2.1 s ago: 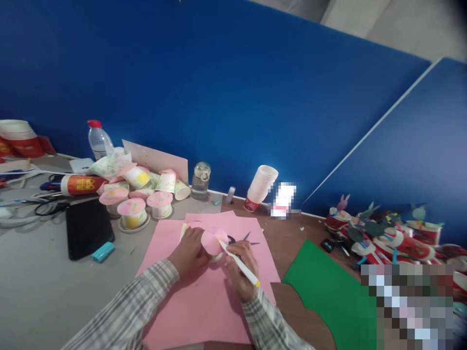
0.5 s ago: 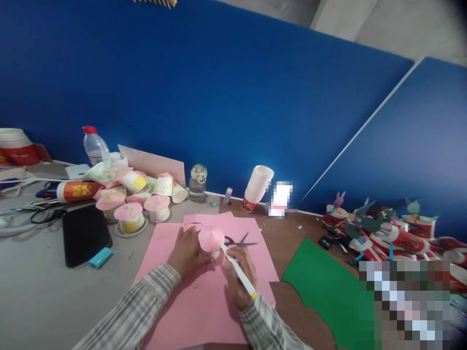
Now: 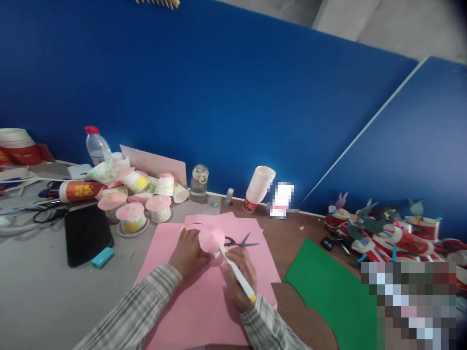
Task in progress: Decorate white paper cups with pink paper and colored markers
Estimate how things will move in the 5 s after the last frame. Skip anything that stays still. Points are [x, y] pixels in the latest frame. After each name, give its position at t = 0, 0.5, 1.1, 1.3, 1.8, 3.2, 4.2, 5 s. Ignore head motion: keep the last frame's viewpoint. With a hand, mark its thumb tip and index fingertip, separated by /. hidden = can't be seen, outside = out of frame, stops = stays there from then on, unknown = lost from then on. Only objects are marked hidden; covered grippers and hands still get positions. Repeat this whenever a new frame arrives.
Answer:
white marker with yellow end: [239, 274] [232, 277] [227, 277] [225, 277] [230, 283] [228, 279] [227, 276] [230, 274]
right hand: [228, 264]/[225, 258] [221, 266]/[218, 261] [215, 267]/[213, 261] [214, 267]/[211, 261] [217, 270]/[213, 264] [216, 268]/[213, 263] [216, 266]/[213, 262] [218, 263]/[215, 259]

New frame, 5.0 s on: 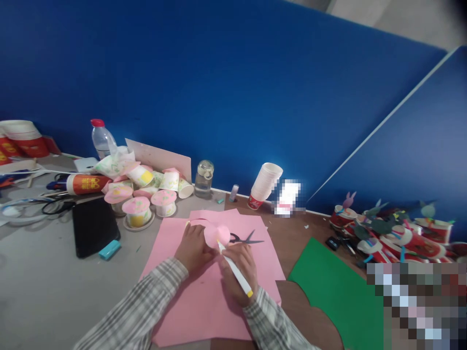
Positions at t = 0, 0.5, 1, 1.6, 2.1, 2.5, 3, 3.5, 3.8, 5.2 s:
white marker with yellow end: [236, 270] [239, 272] [236, 272] [239, 272] [235, 275] [233, 277] [233, 278] [230, 272] [229, 272] [244, 255]
right hand: [224, 259]/[221, 254] [227, 259]/[224, 254] [224, 261]/[222, 256] [228, 258]/[226, 254] [224, 263]/[220, 257] [221, 264]/[217, 259] [221, 265]/[217, 261] [219, 259]/[215, 254] [218, 260]/[214, 254] [237, 249]/[240, 234]

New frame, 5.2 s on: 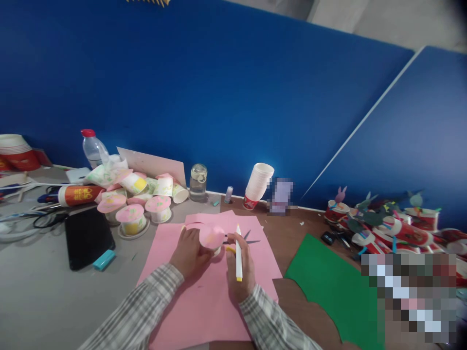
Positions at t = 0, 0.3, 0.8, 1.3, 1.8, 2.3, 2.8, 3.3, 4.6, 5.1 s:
white marker with yellow end: [239, 256] [229, 281] [225, 278] [225, 281] [226, 279] [222, 280] [285, 230] [292, 206] [245, 245] [241, 249]
right hand: [232, 251]/[234, 235] [216, 271]/[211, 259] [213, 268]/[207, 259] [213, 270]/[208, 261] [213, 269]/[207, 258] [212, 272]/[207, 258] [275, 224]/[276, 212] [285, 208]/[286, 201] [235, 238]/[240, 228] [231, 245]/[236, 231]

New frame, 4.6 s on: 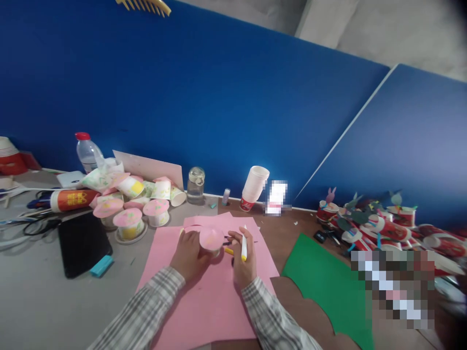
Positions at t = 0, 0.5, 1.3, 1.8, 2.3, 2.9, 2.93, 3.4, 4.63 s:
white marker with yellow end: [244, 246] [240, 250] [257, 242] [251, 242] [246, 243] [234, 248] stops
right hand: [234, 239]/[239, 230] [230, 246]/[235, 232] [250, 238]/[253, 227] [243, 240]/[245, 227] [238, 241]/[240, 228] [227, 248]/[225, 235] stops

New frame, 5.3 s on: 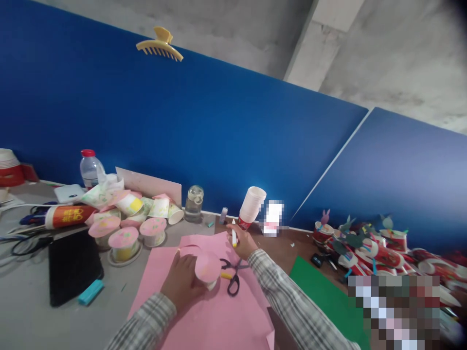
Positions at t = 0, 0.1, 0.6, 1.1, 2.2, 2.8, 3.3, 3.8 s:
white marker with yellow end: [234, 235] [234, 232] [234, 246] [234, 274] [247, 294] [267, 287] [262, 287] [254, 287]
yellow marker cap: [227, 276] [227, 276] [227, 276] [227, 276] [229, 285] [227, 297] [229, 303] [229, 299]
left hand: [205, 290]/[202, 265] [204, 290]/[202, 265] [204, 288]/[203, 266] [206, 288]/[204, 263] [229, 296]/[228, 282] [228, 299]/[231, 300] [233, 308]/[235, 303] [229, 303]/[234, 298]
right hand: [229, 237]/[226, 227] [229, 232]/[227, 222] [229, 247]/[224, 236] [232, 276]/[224, 265] [232, 291]/[239, 274] [276, 280]/[255, 287] [261, 279]/[246, 292] [253, 283]/[237, 293]

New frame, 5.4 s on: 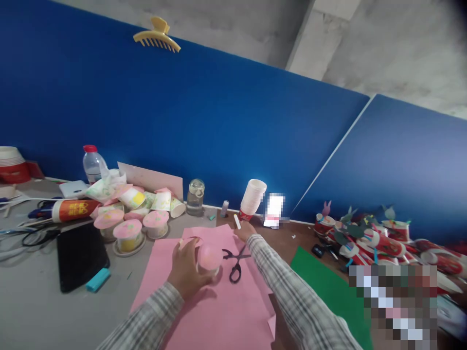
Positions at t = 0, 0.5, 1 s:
white marker with yellow end: [238, 224] [226, 229] [224, 228]
left hand: [211, 277]/[200, 240] [213, 279]/[210, 255] [213, 278]/[210, 256]
right hand: [234, 222]/[236, 220] [226, 228]/[228, 225] [218, 235]/[219, 230]

